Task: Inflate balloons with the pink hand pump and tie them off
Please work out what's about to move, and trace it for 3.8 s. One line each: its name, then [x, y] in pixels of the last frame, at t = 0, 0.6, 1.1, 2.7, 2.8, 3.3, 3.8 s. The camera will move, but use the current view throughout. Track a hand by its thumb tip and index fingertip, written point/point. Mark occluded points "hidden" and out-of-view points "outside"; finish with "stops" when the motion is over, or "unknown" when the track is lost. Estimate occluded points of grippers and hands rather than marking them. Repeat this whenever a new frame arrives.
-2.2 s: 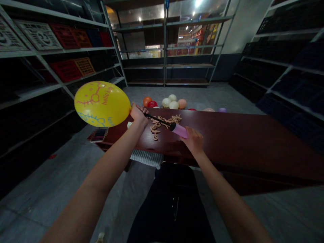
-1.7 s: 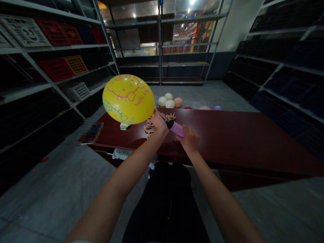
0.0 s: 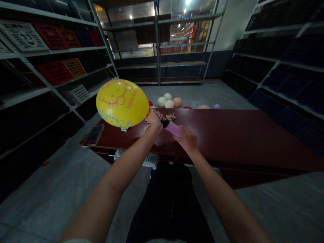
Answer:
yellow Hello Kitty balloon: [123, 103] [106, 102] [89, 102] [101, 113] [107, 108] [99, 102] [90, 94]
pink hand pump: [173, 128] [177, 131] [172, 126] [177, 121] [171, 119] [177, 127] [186, 123]
right hand: [176, 133]/[178, 128] [180, 137]/[183, 129] [172, 133]/[174, 121] [177, 126]/[179, 117] [173, 126]/[176, 118] [179, 133]/[181, 123] [187, 129]/[189, 120]

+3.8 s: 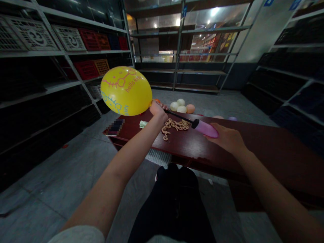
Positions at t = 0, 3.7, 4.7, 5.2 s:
yellow Hello Kitty balloon: [126, 91] hidden [125, 81] [141, 85]
pink hand pump: [205, 128] [193, 128] [187, 131] [192, 130]
right hand: [205, 134]/[208, 126] [191, 132]/[197, 130] [187, 136]/[192, 131] [191, 134]/[197, 129]

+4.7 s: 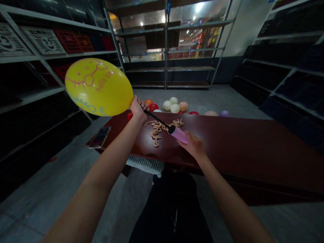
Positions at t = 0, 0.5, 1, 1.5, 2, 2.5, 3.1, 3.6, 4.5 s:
yellow Hello Kitty balloon: [99, 87] [119, 89] [118, 91] [116, 92] [114, 93] [134, 96] [91, 98] [120, 101] [109, 99]
left hand: [136, 95]/[139, 104] [155, 97]/[160, 107] unknown

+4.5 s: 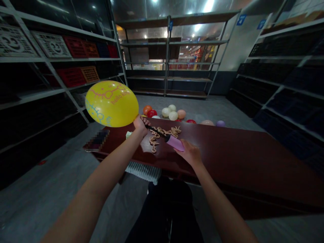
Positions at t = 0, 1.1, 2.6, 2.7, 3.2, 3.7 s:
yellow Hello Kitty balloon: [112, 104] [138, 99] [140, 99] [133, 104] [94, 110] [96, 82]
left hand: [143, 115]/[141, 120] [163, 114]/[163, 121] [166, 116]/[166, 123] [162, 117]/[163, 123] [134, 114]/[134, 122] [143, 98]/[146, 109]

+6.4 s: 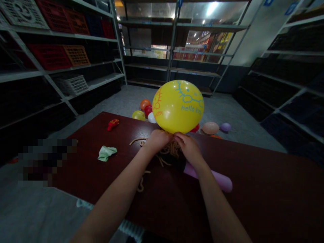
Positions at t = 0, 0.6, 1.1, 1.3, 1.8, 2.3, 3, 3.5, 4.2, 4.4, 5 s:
yellow Hello Kitty balloon: [178, 107] [203, 107] [198, 110] [199, 112] [198, 113] [195, 113] [206, 111] [207, 115] [193, 103] [187, 99] [173, 103]
beige string: [172, 148] [172, 148] [174, 144] [176, 140] [174, 137] [177, 135] [179, 139] [190, 133] [188, 133] [187, 133] [185, 130]
left hand: [172, 139]/[169, 142] [166, 147]/[168, 146] [173, 139]/[172, 139] [176, 130]/[174, 130] [175, 130]/[173, 131] [171, 126]/[169, 125] [174, 136]/[175, 133] [195, 123]/[196, 123] [189, 118]/[192, 117] [188, 118]/[189, 111] [181, 112]/[182, 112]
right hand: [175, 137]/[171, 137] [188, 128]/[186, 127] [185, 128]/[183, 128] [186, 128]/[184, 128] [184, 128]/[181, 128] [184, 129]/[182, 128] [184, 130]/[180, 130] [188, 129]/[183, 127] [190, 121]/[185, 122] [187, 113]/[185, 113] [178, 111]/[176, 113]

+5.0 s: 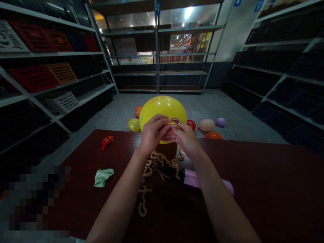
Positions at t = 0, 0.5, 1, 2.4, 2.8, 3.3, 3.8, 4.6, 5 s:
yellow Hello Kitty balloon: [163, 116] [171, 113] [172, 115] [155, 124] [160, 120] [169, 114] [172, 116] [170, 122] [170, 122]
beige string: [180, 143] [181, 148] [179, 146] [180, 151] [180, 148] [180, 138] [179, 137] [175, 130] [171, 129]
left hand: [172, 124]/[174, 124] [175, 129]/[177, 127] [168, 114]/[168, 118] [185, 137]/[188, 135] [180, 129]/[180, 129] [176, 124]/[174, 127] [177, 117]/[172, 126] [179, 116]/[180, 117] [170, 110]/[161, 111]
right hand: [170, 124]/[168, 125] [175, 120]/[166, 120] [177, 123]/[176, 130] [180, 123]/[182, 127] [177, 125]/[184, 135] [184, 119]/[184, 131] [177, 134]/[176, 138] [171, 128]/[170, 127] [167, 127]/[168, 126]

